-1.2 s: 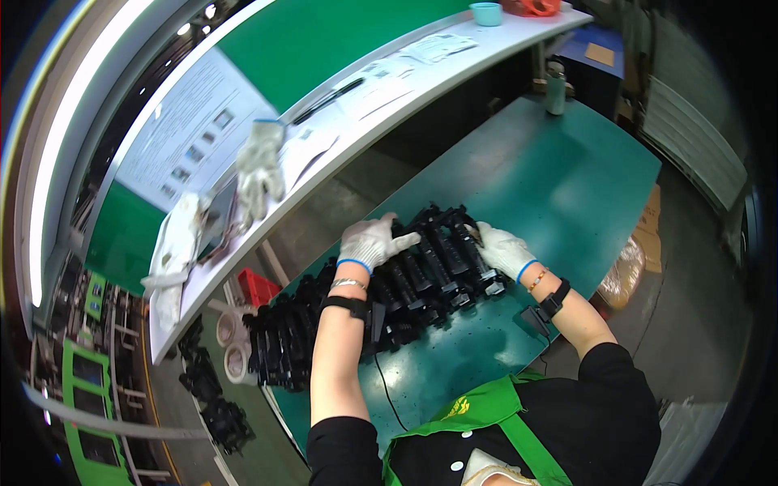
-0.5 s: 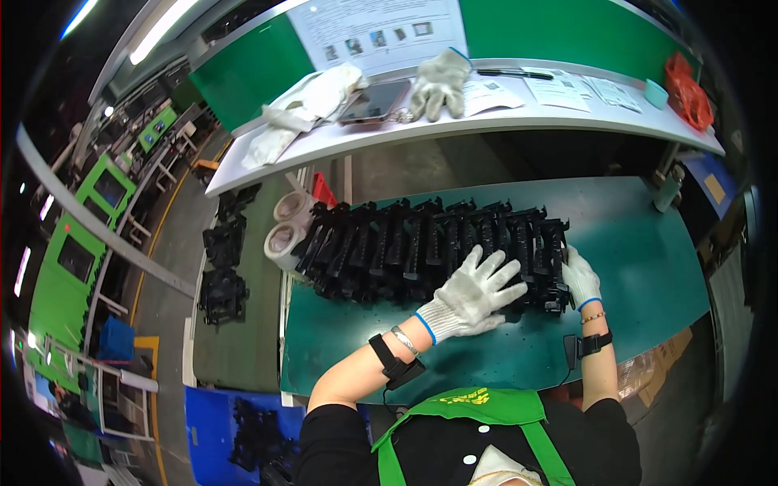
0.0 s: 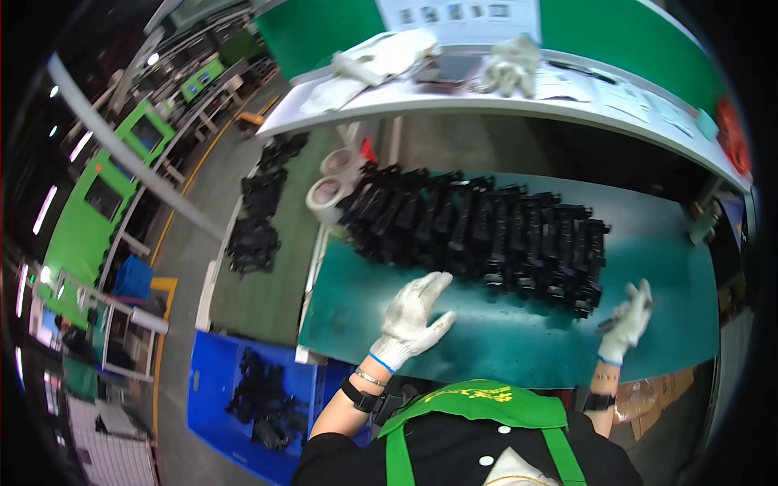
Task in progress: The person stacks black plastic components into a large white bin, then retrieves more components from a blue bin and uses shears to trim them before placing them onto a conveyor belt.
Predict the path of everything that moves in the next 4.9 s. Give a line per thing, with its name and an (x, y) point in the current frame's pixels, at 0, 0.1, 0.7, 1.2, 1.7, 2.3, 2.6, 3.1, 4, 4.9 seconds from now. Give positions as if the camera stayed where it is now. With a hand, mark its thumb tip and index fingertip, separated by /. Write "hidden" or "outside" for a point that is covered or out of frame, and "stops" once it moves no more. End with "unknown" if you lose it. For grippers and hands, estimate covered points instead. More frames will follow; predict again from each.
small metal shears: (617, 320) (619, 338) (487, 349) (402, 332) (396, 328) (402, 320) (402, 320) (388, 303) (561, 327) (420, 319)
black plastic frame component: (250, 250) (250, 250) (250, 250) (250, 250) (250, 250) (223, 262) (213, 259) (235, 310) (385, 318) (380, 318)
black plastic frame component: (255, 232) (255, 232) (255, 232) (255, 232) (255, 232) (251, 244) (251, 246) (291, 304) (518, 344) (509, 359)
left hand: (451, 315)/(447, 276) (438, 324)/(430, 296) (416, 347)/(414, 329) (347, 323)/(344, 310) (261, 269)/(262, 271) (242, 266)/(248, 265) (229, 258)/(238, 251) (245, 330)/(260, 319) (366, 325)/(359, 310) (369, 321)/(364, 306)
right hand: (641, 288)/(640, 280) (635, 309)/(632, 296) (486, 353)/(480, 342) (415, 332)/(400, 318) (402, 333)/(396, 320) (406, 327)/(403, 315) (407, 331)/(402, 316) (376, 320)/(380, 300) (548, 346)/(562, 321) (440, 320)/(436, 307)

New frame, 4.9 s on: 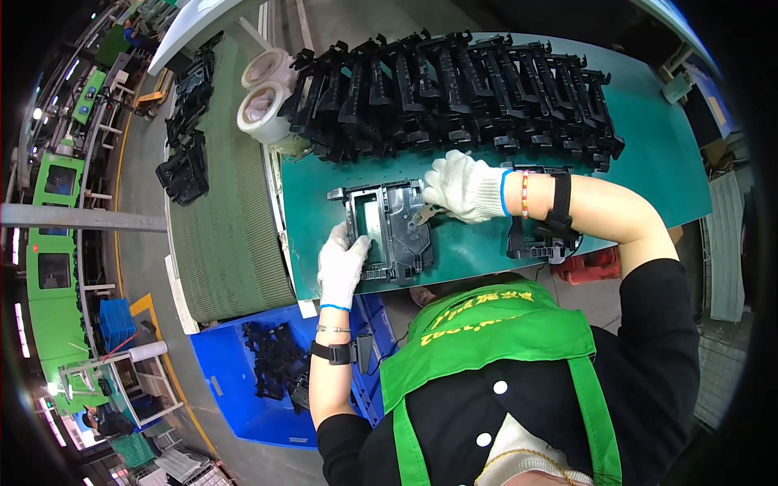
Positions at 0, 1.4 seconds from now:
small metal shears: (425, 214) (386, 174)
black plastic frame component: (387, 230) (338, 214)
left hand: (365, 238)/(350, 222) (354, 228)/(333, 204)
right hand: (448, 207)/(438, 194) (403, 196)/(403, 170)

